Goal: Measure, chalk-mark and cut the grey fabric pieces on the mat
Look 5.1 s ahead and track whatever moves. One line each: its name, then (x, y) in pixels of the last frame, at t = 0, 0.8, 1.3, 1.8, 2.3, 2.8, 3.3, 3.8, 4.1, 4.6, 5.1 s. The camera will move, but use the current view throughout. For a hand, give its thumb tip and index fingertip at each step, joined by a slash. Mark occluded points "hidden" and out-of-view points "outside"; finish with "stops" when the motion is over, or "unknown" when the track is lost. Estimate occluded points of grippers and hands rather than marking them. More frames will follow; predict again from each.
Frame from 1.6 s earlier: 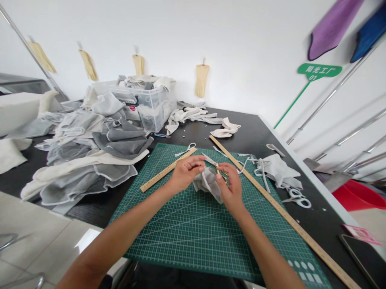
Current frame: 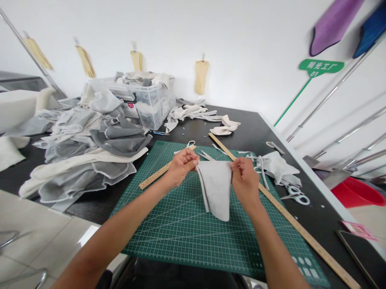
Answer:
left hand: (200, 161)/(194, 158) (200, 161)/(194, 159) (208, 169)/(204, 163) (209, 171)/(205, 165) (210, 171)/(205, 166) (210, 172)/(206, 167) (210, 172)/(206, 167) (210, 173)/(208, 168) (209, 172)/(210, 168) (209, 178)/(211, 174) (209, 178)/(208, 179)
right hand: (232, 163)/(233, 162) (225, 164)/(223, 165) (208, 174)/(206, 171) (210, 172)/(208, 169) (213, 175)/(206, 172) (214, 172)/(209, 172) (215, 172)/(209, 173) (213, 172)/(209, 173) (213, 172)/(211, 174) (209, 177)/(209, 178) (208, 176)/(217, 171)

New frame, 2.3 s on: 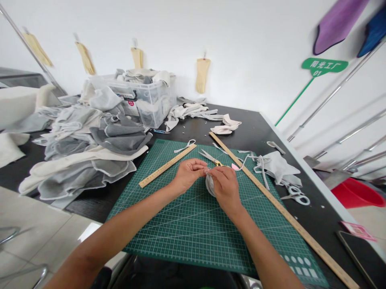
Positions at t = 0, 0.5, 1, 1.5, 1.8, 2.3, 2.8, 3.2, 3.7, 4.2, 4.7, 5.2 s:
small light grey fabric piece: (210, 184) (211, 185) (212, 186) (212, 186) (212, 187) (215, 192) (215, 193) (198, 175) (197, 180) (193, 189) stops
left hand: (210, 170)/(206, 166) (210, 171)/(207, 166) (211, 171)/(207, 166) (211, 172)/(209, 168) (209, 172)/(211, 167) (209, 177)/(212, 173) (210, 178)/(209, 178) (194, 154)/(191, 157) (189, 156)/(187, 159) (188, 164)/(192, 163) stops
right hand: (213, 174)/(207, 171) (215, 171)/(210, 172) (216, 171)/(210, 173) (214, 171)/(210, 172) (214, 172)/(211, 173) (210, 176)/(209, 177) (208, 175)/(218, 170) (207, 187)/(211, 164) (213, 172)/(209, 173) (201, 201)/(204, 193) (207, 186)/(202, 189) (209, 184)/(206, 185)

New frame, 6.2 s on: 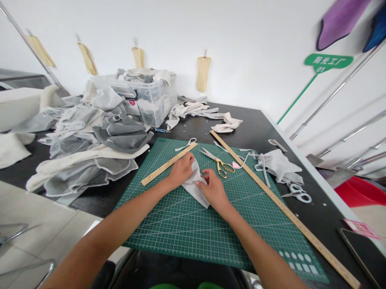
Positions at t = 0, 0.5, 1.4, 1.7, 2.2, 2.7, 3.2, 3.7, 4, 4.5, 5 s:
small light grey fabric piece: (195, 185) (198, 189) (202, 186) (201, 186) (200, 185) (198, 182) (193, 184) (199, 177) (201, 174) (203, 167) (200, 169)
left hand: (192, 160)/(194, 160) (193, 163)/(195, 163) (194, 163)/(195, 163) (192, 161)/(194, 161) (191, 159)/(192, 159) (192, 157)/(192, 158) (195, 156)/(194, 158) (194, 153)/(191, 154) (193, 153)/(191, 154) (186, 149)/(186, 150) (182, 147)/(182, 149)
right hand: (199, 182)/(201, 174) (202, 177)/(208, 179) (211, 180)/(216, 180) (214, 181)/(212, 176) (213, 181)/(209, 181) (205, 181)/(208, 183) (199, 185)/(202, 190) (210, 170)/(212, 176) (214, 168)/(218, 170) (219, 166)/(219, 168) (215, 167)/(218, 169)

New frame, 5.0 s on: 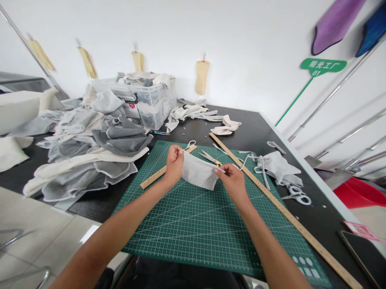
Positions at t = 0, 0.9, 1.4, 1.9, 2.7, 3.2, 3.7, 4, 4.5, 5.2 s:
small light grey fabric piece: (200, 172) (204, 183) (204, 188) (204, 187) (205, 187) (205, 183) (211, 173) (217, 171) (218, 170) (211, 176)
left hand: (182, 150)/(181, 152) (211, 176)/(206, 170) (209, 171)/(206, 177) (209, 172)/(209, 171) (209, 173)/(210, 175) (205, 167)/(203, 169) (197, 157)/(195, 154) (200, 162)/(199, 157) (199, 162)/(197, 158) (197, 159)/(191, 162)
right hand: (215, 170)/(218, 171) (212, 172)/(210, 171) (213, 173)/(209, 173) (211, 174)/(208, 174) (211, 173)/(210, 167) (214, 170)/(214, 172) (239, 162)/(238, 163) (248, 161)/(247, 162) (250, 162)/(249, 161) (231, 164)/(232, 167)

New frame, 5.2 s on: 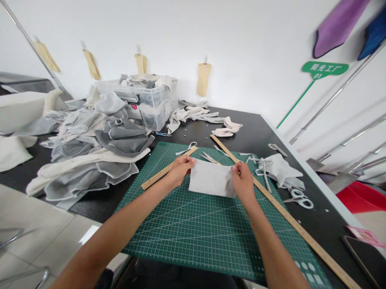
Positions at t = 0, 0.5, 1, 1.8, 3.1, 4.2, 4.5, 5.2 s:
small light grey fabric piece: (212, 178) (207, 185) (208, 188) (207, 185) (212, 181) (223, 174) (224, 178) (213, 181)
left hand: (199, 161)/(192, 164) (205, 169)/(202, 172) (211, 175)/(213, 175) (210, 173)/(210, 174) (208, 166)/(208, 165) (220, 184)/(217, 187) (211, 173)/(214, 185) (215, 178)/(205, 162)
right hand: (233, 166)/(233, 169) (220, 170)/(219, 174) (213, 174)/(212, 175) (213, 176)/(208, 172) (224, 170)/(222, 169) (241, 167)/(240, 168) (244, 166)/(242, 167) (229, 169)/(228, 172)

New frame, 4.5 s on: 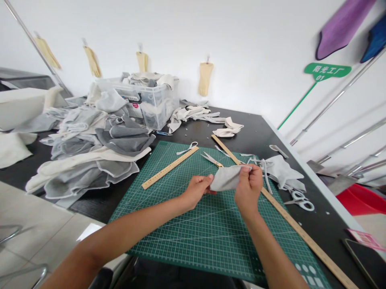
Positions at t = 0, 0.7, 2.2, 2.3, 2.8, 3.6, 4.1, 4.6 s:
small light grey fabric piece: (226, 178) (214, 181) (201, 194) (201, 194) (199, 194) (196, 181) stops
left hand: (213, 173)/(215, 186) (216, 179)/(207, 162) (212, 184)/(197, 185) (212, 187)/(199, 186) (211, 180)/(200, 184) (202, 172)/(195, 177) stops
right hand: (247, 167)/(244, 168) (232, 170)/(230, 172) (211, 178)/(210, 179) (210, 178)/(209, 180) (209, 177)/(208, 179) (211, 183)/(206, 182) (201, 192)/(199, 184) (200, 192)/(201, 193)

